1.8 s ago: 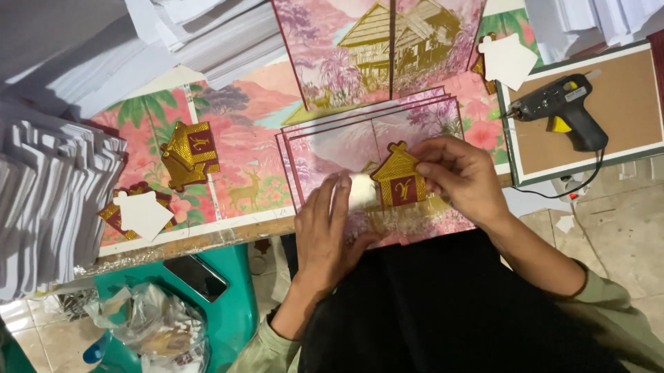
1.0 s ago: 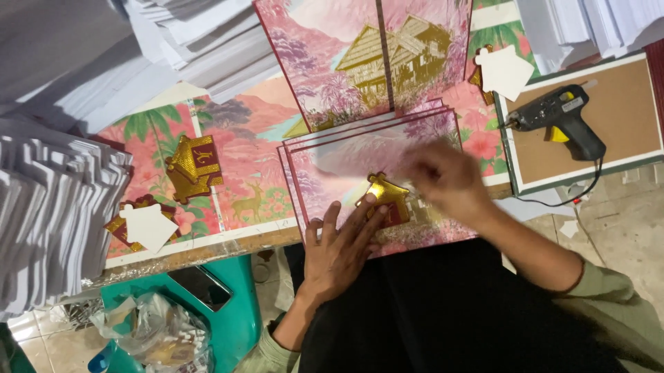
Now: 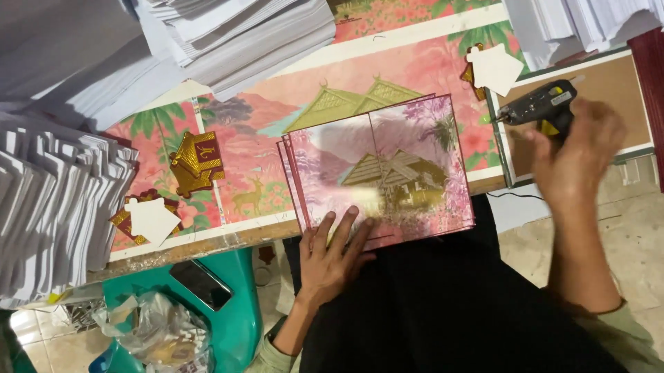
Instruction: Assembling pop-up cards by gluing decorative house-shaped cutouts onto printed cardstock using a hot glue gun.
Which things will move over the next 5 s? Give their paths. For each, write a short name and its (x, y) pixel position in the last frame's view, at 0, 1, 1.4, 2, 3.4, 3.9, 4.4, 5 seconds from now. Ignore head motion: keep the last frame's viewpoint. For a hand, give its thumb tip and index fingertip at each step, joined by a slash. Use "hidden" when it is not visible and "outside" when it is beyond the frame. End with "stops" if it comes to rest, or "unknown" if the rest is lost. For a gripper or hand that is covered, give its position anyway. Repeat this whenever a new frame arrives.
black hot glue gun: (546, 107) (390, 151) (398, 144) (550, 106) (541, 119) (554, 120) stops
gold house cutout: (198, 154) (198, 154) (198, 154) (219, 146) hidden (405, 162) (396, 174) (380, 190)
left hand: (378, 253)/(369, 222) (367, 248)/(371, 229) (370, 246)/(372, 228) (228, 160)/(205, 139) unknown
right hand: (526, 132)/(561, 108) (409, 162)/(408, 137) (413, 153)/(415, 126) (531, 124)/(578, 99) (537, 141)/(569, 114) (433, 155)/(428, 141) (416, 165)/(414, 147) (391, 174)/(384, 170)

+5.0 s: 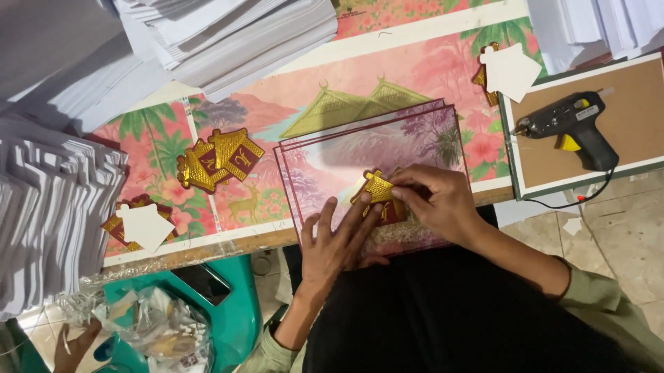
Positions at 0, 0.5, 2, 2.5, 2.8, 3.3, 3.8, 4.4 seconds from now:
pink printed folding card: hidden hidden hidden hidden hidden hidden (365, 64) (418, 128)
stack of red-edged pink cards: hidden hidden (399, 106) (454, 20) (387, 49) (318, 34) (300, 89) (300, 89)
left hand: (391, 259)/(385, 209) (99, 128)/(15, 75) unknown
right hand: (393, 186)/(386, 182) (427, 136)/(431, 101) (500, 143)/(460, 103) (521, 87)/outside (432, 37)/outside (403, 16)/(412, 3) outside (586, 42)/outside

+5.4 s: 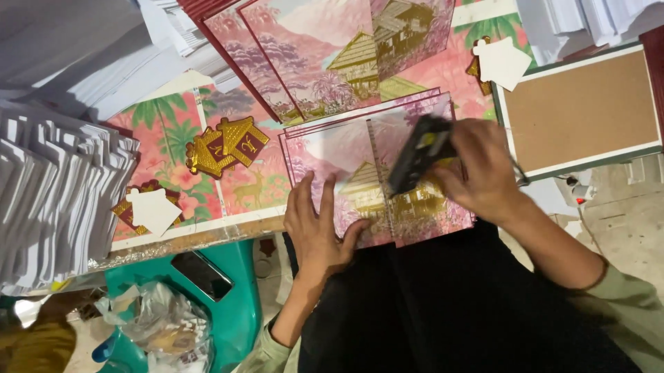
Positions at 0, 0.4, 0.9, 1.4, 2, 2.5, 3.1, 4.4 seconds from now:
black hot glue gun: (420, 150) (382, 168) (394, 141) (548, 90) (537, 102) stops
gold house cutout: (243, 140) (243, 140) (243, 140) (242, 138) (368, 172) (402, 169) (378, 188) (370, 194)
gold house cutout: hidden hidden hidden hidden (349, 211) (249, 180) stops
pink printed folding card: (348, 50) (348, 50) (348, 50) (348, 50) (348, 50) (348, 50) (348, 50) (381, 41)
left hand: (369, 220)/(331, 176) (366, 218)/(333, 176) (343, 202)/(313, 174) (255, 149)/(218, 142) (358, 188)/(340, 187) (366, 229)/(351, 180) (384, 255)/(378, 199) (307, 210)/(278, 181)
right hand: (434, 166)/(447, 137) (404, 172)/(401, 147) (422, 139)/(420, 128) (530, 112)/(569, 82) (373, 169)/(375, 162) (422, 167)/(427, 142) (394, 189)/(389, 174) outside

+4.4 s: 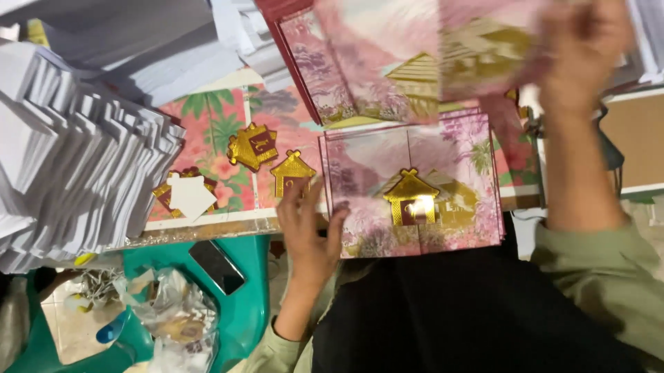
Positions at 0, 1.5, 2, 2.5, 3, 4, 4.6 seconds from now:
black hot glue gun: (607, 153) hidden (429, 181) (448, 156) (599, 131) (591, 132) (591, 132)
gold house cutout: (294, 174) (294, 174) (294, 174) (295, 172) (300, 173) (434, 185) (415, 197)
pink printed folding card: (436, 57) (409, 194) (414, 190) stops
left hand: (347, 209)/(323, 178) (366, 198)/(321, 160) (365, 197)/(323, 161) (317, 186)/(274, 164) (314, 192)/(275, 168) (392, 244)/(384, 179) (411, 260)/(414, 207)

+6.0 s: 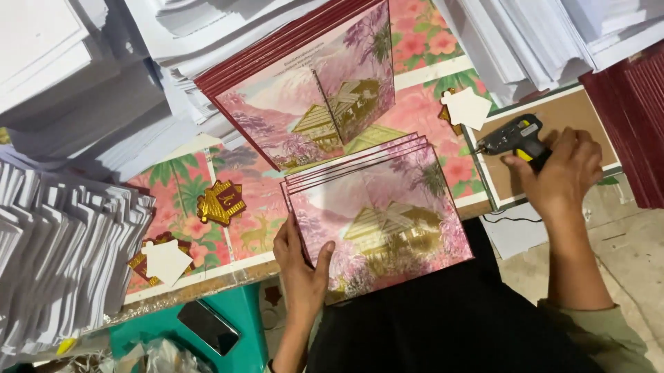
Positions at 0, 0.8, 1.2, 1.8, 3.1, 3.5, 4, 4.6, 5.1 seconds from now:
black hot glue gun: (519, 140) (387, 208) (392, 202) (522, 136) (521, 149) stops
gold house cutout: (223, 201) (223, 201) (223, 201) (246, 205) (421, 200) (396, 221) (380, 230) (380, 229) (375, 228)
pink printed folding card: (316, 93) (316, 93) (316, 93) (316, 93) (316, 93) (316, 93) (316, 93) (315, 106) (411, 102)
left hand: (329, 244)/(288, 214) (374, 285)/(374, 271) (374, 285)/(371, 270) (240, 205)/(227, 200) (280, 225)/(242, 202) (375, 278)/(347, 215) (390, 291)/(378, 237) (393, 289)/(372, 232) (357, 279)/(322, 222)
right hand: (511, 159)/(558, 133) (401, 211)/(404, 186) (408, 198)/(408, 180) (514, 157)/(540, 131) (422, 175)/(419, 177) (406, 204)/(400, 190) (388, 221)/(385, 218) (377, 94)/(407, 55) (477, 89)/(504, 72)

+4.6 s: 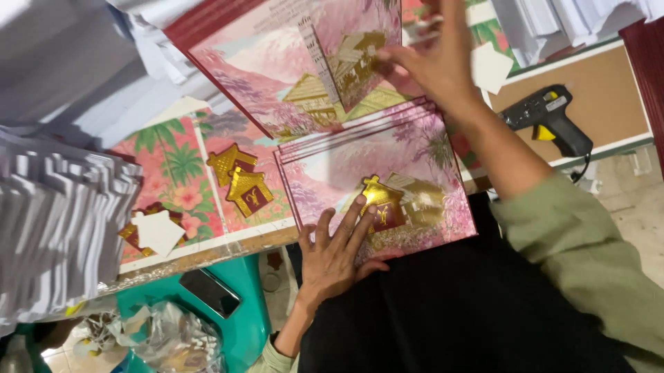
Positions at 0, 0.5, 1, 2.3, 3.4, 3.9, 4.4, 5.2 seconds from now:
black hot glue gun: (547, 116) (544, 115) (542, 114) (394, 151) (554, 108) stops
gold house cutout: (248, 192) (248, 192) (248, 192) (249, 189) (374, 166) (382, 199) (379, 204) (379, 207)
gold house cutout: hidden hidden hidden hidden (295, 215) (258, 207) stops
pink printed folding card: (306, 67) (422, 60) (374, 192) stops
pink printed folding card: hidden (304, 69) (304, 69) (304, 69) (304, 69) (304, 69) (304, 69) (326, 50)
left hand: (392, 266)/(372, 208) (354, 259)/(318, 198) (329, 214)/(285, 181) (279, 194)/(224, 179) (304, 205)/(287, 210) (375, 244)/(349, 194) (389, 267)/(378, 207) (377, 263)/(349, 201)
right hand: (381, 53)/(417, 4) (498, 46)/(533, 24) (526, 138)/(580, 106) (422, 155)/(417, 135) (394, 163)/(396, 161) (406, 205)/(402, 176) (395, 213)/(385, 188) (392, 12)/outside

